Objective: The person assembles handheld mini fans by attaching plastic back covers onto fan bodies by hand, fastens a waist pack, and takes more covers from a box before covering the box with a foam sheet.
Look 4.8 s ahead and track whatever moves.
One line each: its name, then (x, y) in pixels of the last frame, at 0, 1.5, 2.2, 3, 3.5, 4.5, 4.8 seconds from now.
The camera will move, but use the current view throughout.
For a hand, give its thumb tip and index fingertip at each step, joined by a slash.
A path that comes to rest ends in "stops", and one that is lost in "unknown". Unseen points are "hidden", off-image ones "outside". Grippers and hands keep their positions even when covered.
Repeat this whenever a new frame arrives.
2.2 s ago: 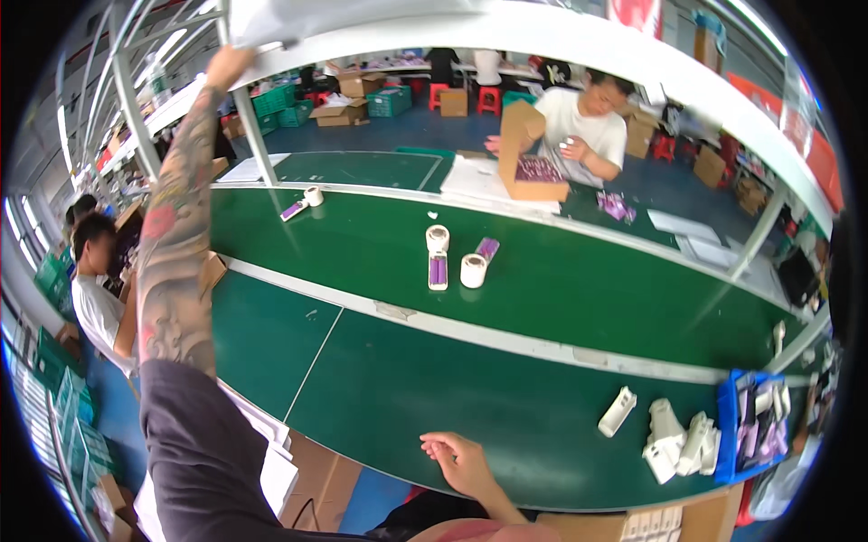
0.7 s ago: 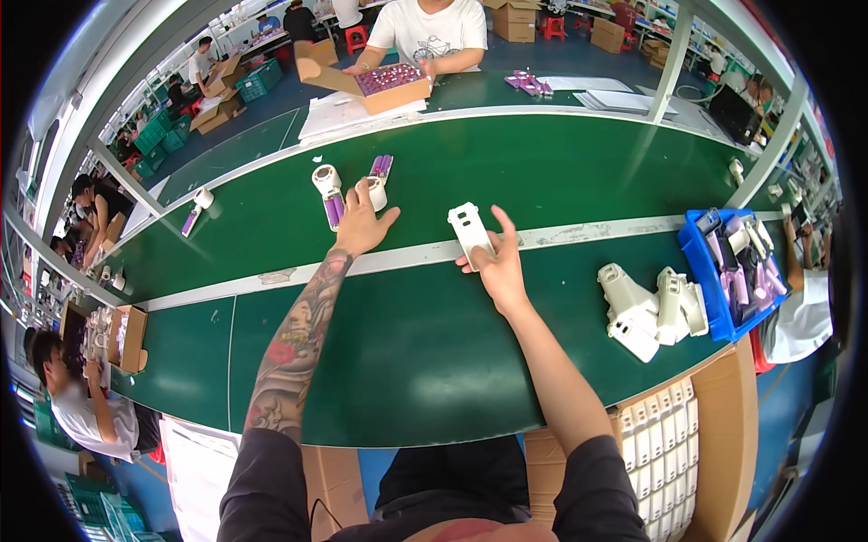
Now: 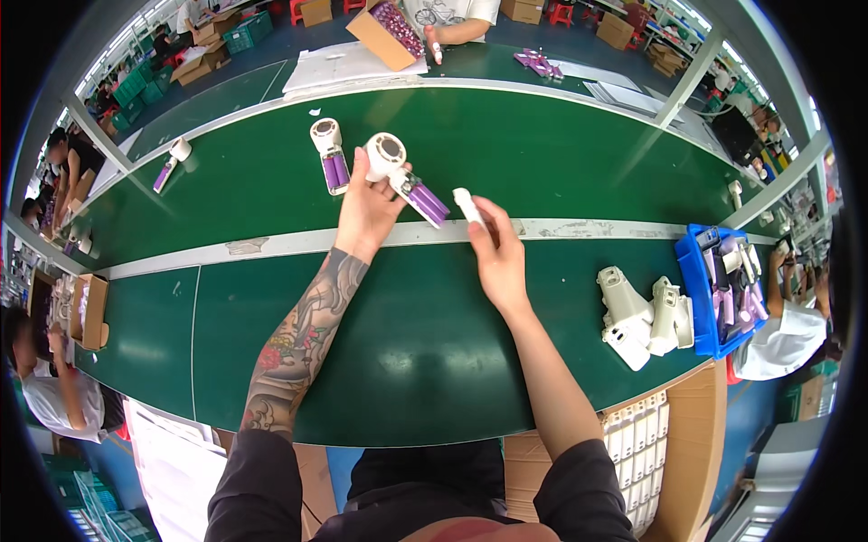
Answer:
white mini fan body: (403, 176) (445, 200) (508, 168) (527, 138) stops
white mini fan body: (330, 154) (330, 154) (383, 143) (411, 179) (453, 208) (447, 194) (449, 201)
white fan back cover: (469, 210) (463, 226) (512, 190) (537, 154) stops
white fan back cover: hidden hidden hidden (573, 247) (460, 227) (450, 220) (449, 229)
left hand: (358, 151)/(389, 152) (462, 241)/(464, 219) (419, 174)/(377, 147) (415, 182)/(432, 175) (441, 212)/(456, 204) (457, 228)/(455, 190) (449, 233)/(450, 199)
right hand: (471, 230)/(475, 202) (455, 254)/(462, 227) (516, 216)/(509, 207) (584, 270)/(587, 250) (457, 255)/(467, 215) (455, 250)/(459, 203) (442, 252)/(460, 204)

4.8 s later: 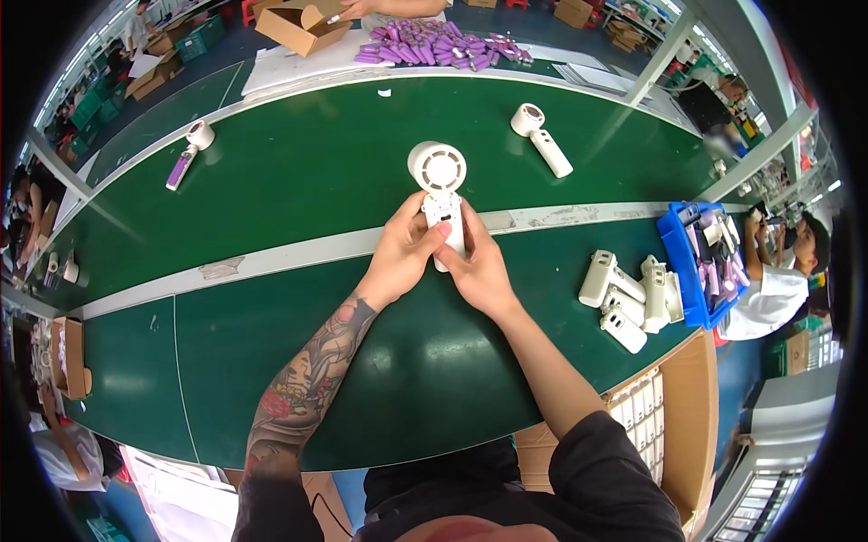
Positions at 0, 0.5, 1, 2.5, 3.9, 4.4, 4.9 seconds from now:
white mini fan body: (441, 201) (440, 205) (476, 190) (588, 154) stops
white mini fan body: (189, 153) (189, 153) (189, 153) (189, 153) (240, 135) (267, 186) (306, 258)
white fan back cover: (446, 230) (463, 225) (480, 216) (592, 173) stops
white fan back cover: (597, 278) (597, 278) (597, 278) (597, 278) (324, 279) (326, 290) (384, 241)
left hand: (445, 233)/(441, 197) (451, 242)/(442, 196) (460, 251)/(446, 199) (430, 223)/(439, 217) (246, 154)/(229, 151) (290, 171)/(303, 161) (309, 232)/(328, 216)
right hand: (438, 253)/(452, 202) (441, 258)/(439, 212) (462, 225)/(446, 213) (594, 286)/(596, 225) (342, 296)/(316, 268) (351, 301)/(323, 279) (393, 266)/(389, 234)

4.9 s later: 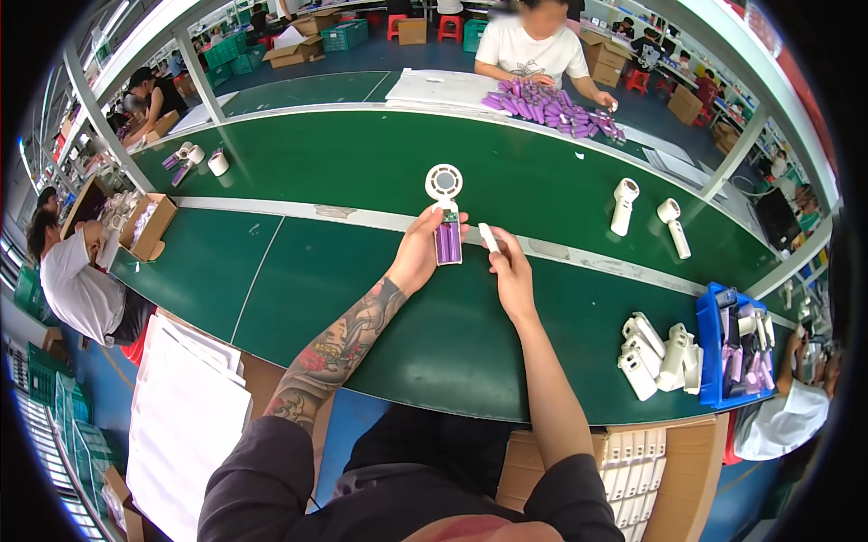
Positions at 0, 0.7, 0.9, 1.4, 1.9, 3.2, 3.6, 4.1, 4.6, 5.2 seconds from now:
white mini fan body: (446, 213) (478, 219) (476, 221) (471, 226) (471, 227) (507, 211) (552, 175) stops
white fan back cover: (488, 240) (483, 244) (478, 248) (476, 246) (479, 247) (510, 233) (554, 188) stops
white fan back cover: hidden hidden hidden hidden hidden (669, 347) (669, 347) (665, 340) (468, 225) (441, 224)
left hand: (437, 212)/(453, 207) (468, 235)/(475, 216) (475, 242)/(474, 214) (473, 254)/(473, 220) (483, 272)/(482, 241) (474, 266)/(485, 247) (475, 268)/(486, 260) (470, 271)/(481, 267) (456, 250)/(462, 240) (273, 173)/(251, 173)
right hand: (488, 260)/(492, 238) (478, 262)/(487, 229) (474, 263)/(482, 229) (470, 265)/(482, 233) (474, 276)/(480, 246) (524, 237)/(511, 235) (589, 229)/(589, 222) (663, 346)/(684, 341) (483, 246)/(488, 219) (466, 230)/(464, 218)

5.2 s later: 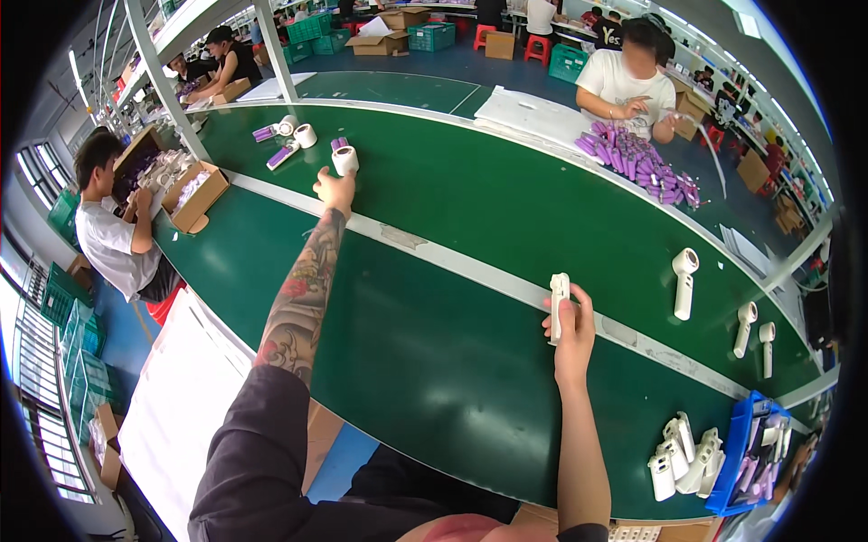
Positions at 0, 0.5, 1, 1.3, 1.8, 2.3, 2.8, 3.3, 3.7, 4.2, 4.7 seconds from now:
white mini fan body: (343, 156) (361, 152) (378, 149) (404, 158) (537, 250) (571, 290) (578, 292) (572, 290) (615, 306) (708, 311) (708, 311)
white fan back cover: (559, 306) (552, 308) (553, 304) (546, 305) (593, 310) (575, 320) (581, 322) (582, 312) (614, 331) (712, 331) (712, 331)
left hand: (352, 172)/(327, 166) (381, 159)/(354, 153) (409, 153)/(377, 147) (432, 171)/(402, 154) (507, 203)/(525, 213) (530, 246)/(562, 258) (560, 309)/(576, 268) (559, 330)/(569, 299) (567, 320)/(576, 297) (556, 322)/(569, 309) (562, 325)/(571, 322)
right hand: (570, 305)/(569, 289) (564, 301)/(563, 286) (565, 304)/(563, 290) (556, 302)/(555, 289) (571, 306)/(585, 288) (548, 318)/(565, 293) (549, 327)/(563, 302) (550, 333)/(564, 314) (596, 315)/(578, 304) (680, 335)/(682, 321) (702, 449)/(712, 455)

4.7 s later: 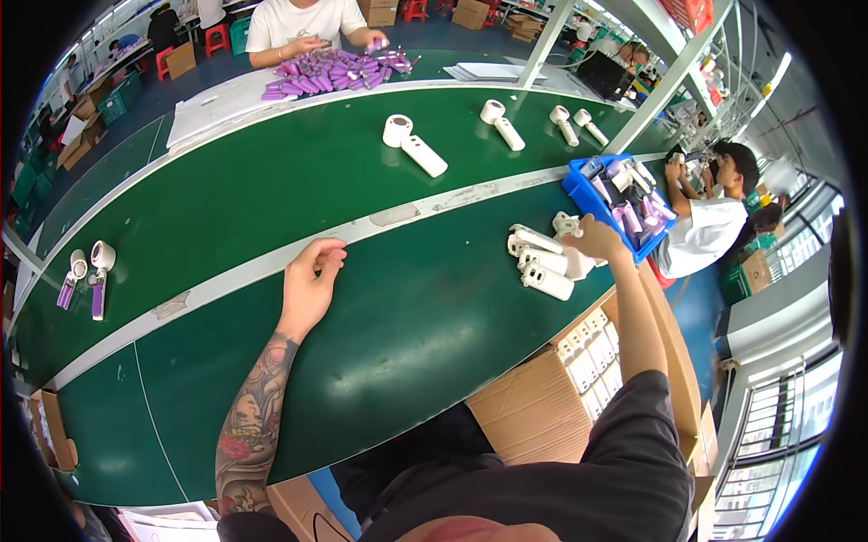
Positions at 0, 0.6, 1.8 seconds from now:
white fan back cover: (568, 229) (568, 226) (286, 308)
left hand: (336, 257)/(342, 247) (335, 259)/(342, 251) (118, 292)/(93, 288)
right hand: (572, 237)/(587, 234) (566, 242)/(577, 228) (294, 306)/(283, 280)

